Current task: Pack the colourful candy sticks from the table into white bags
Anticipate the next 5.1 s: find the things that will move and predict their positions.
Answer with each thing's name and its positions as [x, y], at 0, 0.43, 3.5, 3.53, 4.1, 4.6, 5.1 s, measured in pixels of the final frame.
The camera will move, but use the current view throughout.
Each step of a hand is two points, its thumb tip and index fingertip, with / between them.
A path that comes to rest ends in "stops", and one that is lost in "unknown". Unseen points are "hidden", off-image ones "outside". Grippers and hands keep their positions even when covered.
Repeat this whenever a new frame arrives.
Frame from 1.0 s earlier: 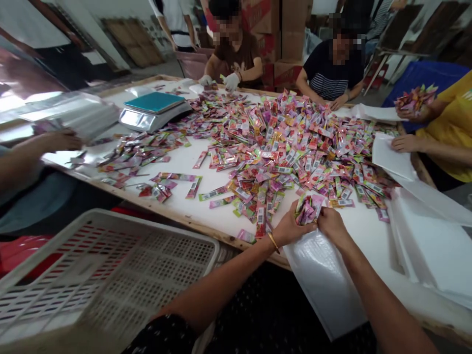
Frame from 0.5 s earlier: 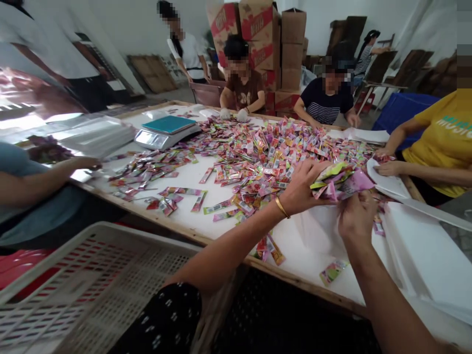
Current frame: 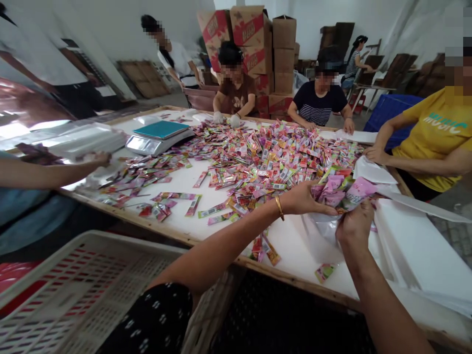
white bubble mailer bag: [324, 231] [317, 235] [339, 278] stops
left hand: [337, 216]/[339, 194] [339, 202]/[328, 196] [267, 206]/[268, 209] [267, 207]/[268, 210] [308, 188]/[296, 180] [267, 210]/[270, 213] [271, 216]/[280, 219]
right hand: [349, 193]/[343, 188] [350, 189]/[343, 191] [305, 236]/[309, 243] [305, 236]/[309, 243] [304, 239]/[304, 245] [306, 238]/[309, 245] [282, 212]/[287, 215]

